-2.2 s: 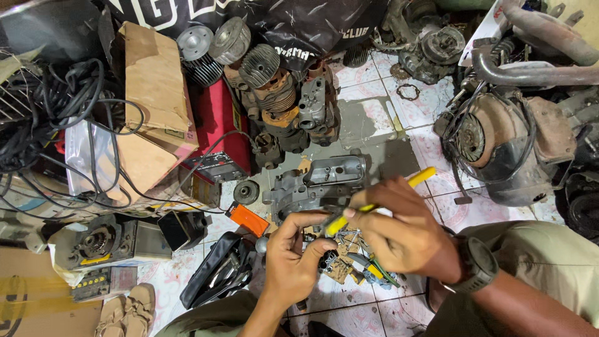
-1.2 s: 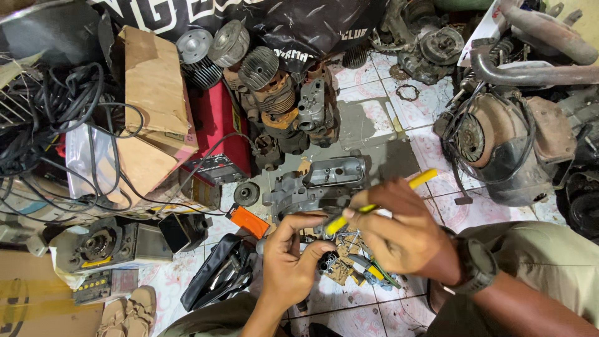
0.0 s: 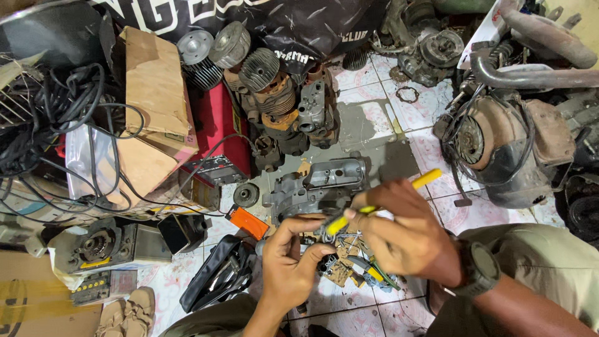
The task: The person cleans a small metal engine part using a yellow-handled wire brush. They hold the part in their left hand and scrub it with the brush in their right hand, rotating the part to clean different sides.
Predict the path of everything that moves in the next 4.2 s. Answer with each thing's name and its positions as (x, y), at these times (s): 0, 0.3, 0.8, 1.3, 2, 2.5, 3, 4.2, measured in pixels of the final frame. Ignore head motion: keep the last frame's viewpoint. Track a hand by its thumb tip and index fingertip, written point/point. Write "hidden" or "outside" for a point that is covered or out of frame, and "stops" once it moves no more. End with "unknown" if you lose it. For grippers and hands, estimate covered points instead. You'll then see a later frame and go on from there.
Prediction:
left hand: (333, 245)/(321, 225) (331, 244)/(322, 227) (333, 245)/(321, 227) (333, 246)/(322, 226) (329, 244)/(317, 224) (328, 242)/(316, 223) (324, 239)/(316, 222) (320, 239)/(309, 223)
right hand: (364, 217)/(353, 217) (356, 226)/(345, 220) (363, 216)/(351, 216) (361, 225)/(348, 220) (366, 215)/(349, 208) (366, 221)/(350, 219) (368, 218)/(351, 218) (358, 224)/(347, 217)

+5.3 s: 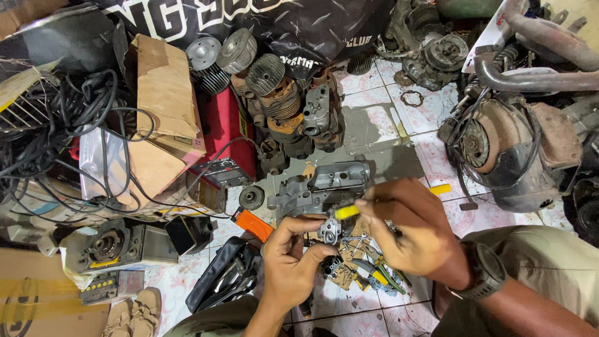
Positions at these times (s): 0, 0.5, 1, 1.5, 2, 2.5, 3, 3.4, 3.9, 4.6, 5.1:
yellow-handled wire brush: (391, 201) (381, 213) (395, 193) (385, 207) (395, 194) (382, 206) (387, 195) (379, 203) (380, 198) stops
left hand: (334, 244)/(320, 227) (335, 245)/(318, 232) (331, 243)/(317, 231) (329, 241)/(316, 227) (321, 238)/(311, 224) (324, 238)/(316, 221) (321, 237)/(319, 218) (323, 240)/(320, 220) (328, 244)/(322, 221) (316, 237)/(321, 216) (313, 236)/(319, 216)
right hand: (368, 214)/(359, 205) (359, 226)/(349, 224) (367, 208)/(372, 212) (365, 222)/(353, 220) (366, 206)/(367, 210) (370, 228)/(351, 225) (364, 216)/(358, 218) (369, 229)/(351, 227) (370, 219)/(352, 222) (355, 223)/(359, 221) (353, 217)/(351, 218)

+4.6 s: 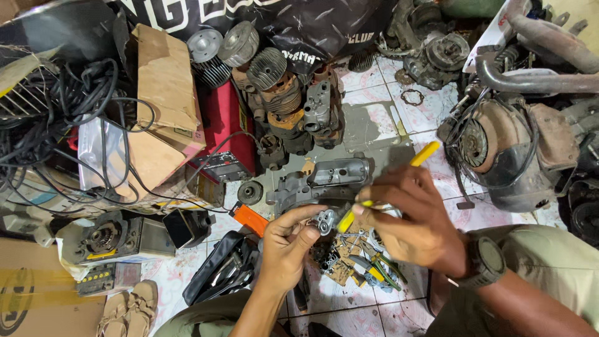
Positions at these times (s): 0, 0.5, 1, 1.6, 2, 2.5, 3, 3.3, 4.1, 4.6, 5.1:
yellow-handled wire brush: (387, 186) (384, 187) (377, 195) (383, 187) (379, 196) (379, 198) (380, 199) (382, 199) (388, 197) (384, 209) (375, 226)
left hand: (317, 230)/(322, 210) (314, 229)/(319, 210) (313, 229)/(317, 210) (315, 228)/(313, 213) (312, 227)/(310, 216) (312, 226)/(309, 220) stops
right hand: (356, 217)/(361, 214) (355, 210)/(352, 211) (360, 218)/(348, 219) (358, 212)/(363, 218) (367, 221)/(348, 217) (368, 227)/(346, 220) (369, 223)/(347, 221) (369, 213)/(348, 217) (361, 210)/(367, 216) (354, 213)/(374, 230) (354, 230)/(350, 222)

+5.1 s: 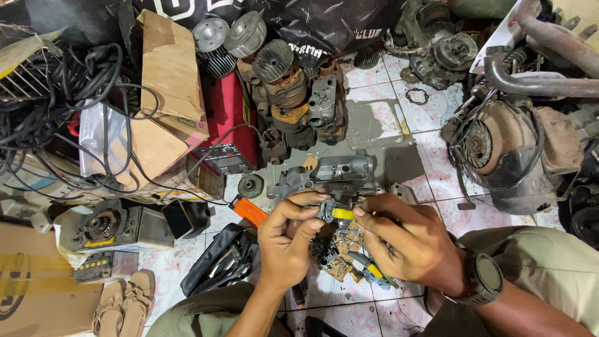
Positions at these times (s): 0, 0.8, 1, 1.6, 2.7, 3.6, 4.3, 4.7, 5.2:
yellow-handled wire brush: (386, 223) (379, 240) (375, 239) (376, 245) (375, 260) (378, 242) (380, 238) (378, 241) (391, 222)
left hand: (318, 218)/(315, 218) (318, 217)/(316, 219) (317, 217)/(315, 218) (318, 217)/(316, 220) (319, 217)/(319, 220) (313, 213)/(317, 210) (314, 212)/(317, 209) (318, 214)/(318, 212) (310, 212)/(313, 205)
right hand: (364, 226)/(360, 217) (358, 231)/(354, 218) (356, 234)/(359, 232) (353, 237)/(356, 234) (352, 245)/(358, 242) (356, 235)/(355, 233) (357, 234)/(355, 232) (355, 237)/(355, 234) (367, 220)/(371, 206)

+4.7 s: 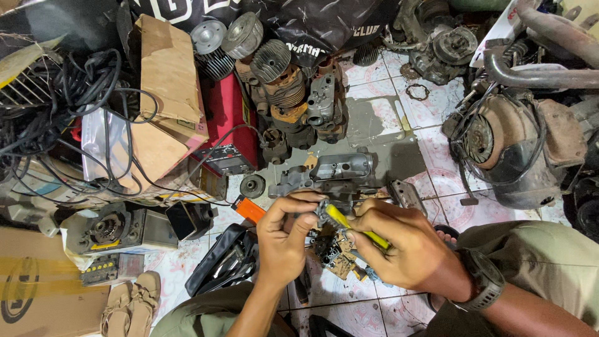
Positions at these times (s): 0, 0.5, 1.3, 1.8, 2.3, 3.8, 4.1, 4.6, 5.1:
yellow-handled wire brush: (374, 239) (387, 219) (381, 226) (381, 223) (379, 224) (397, 218) (391, 212) (388, 215) (399, 210)
small silver metal engine part: (321, 211) (320, 209) (332, 216) (335, 213) (330, 218) (335, 213) (333, 211) (329, 208) (324, 206)
left hand: (314, 213)/(314, 210) (306, 211)/(309, 204) (317, 218)/(323, 212) (320, 214)/(326, 211) (317, 216)/(327, 205) (333, 227)/(332, 200) (328, 223)/(329, 197) (331, 222)/(321, 203) (320, 217)/(318, 195)
right hand: (351, 235)/(351, 232) (363, 218)/(366, 204) (341, 233)/(354, 205) (343, 228)/(350, 205) (340, 233)/(346, 210) (374, 223)/(367, 222) (368, 215)/(355, 181) (364, 219)/(376, 228) (372, 206)/(373, 216)

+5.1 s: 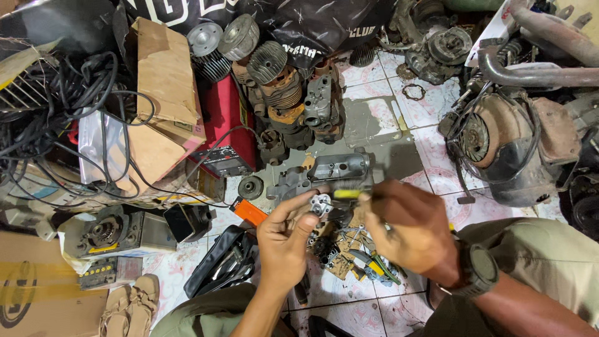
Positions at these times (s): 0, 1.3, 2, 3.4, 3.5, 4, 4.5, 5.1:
yellow-handled wire brush: (393, 208) (382, 213) (383, 220) (381, 222) (380, 221) (381, 219) (390, 215) (380, 222)
left hand: (316, 216)/(314, 194) (319, 220)/(314, 203) (323, 224)/(317, 208) (314, 220)/(311, 202) (314, 221)/(312, 203) (325, 223)/(315, 209) stops
right hand: (367, 204)/(368, 215) (360, 214)/(364, 214) (360, 220)/(371, 222) (360, 225)/(354, 214) (359, 222)/(355, 212) (355, 222)/(356, 217) (366, 211)/(375, 208) (358, 222)/(363, 215)

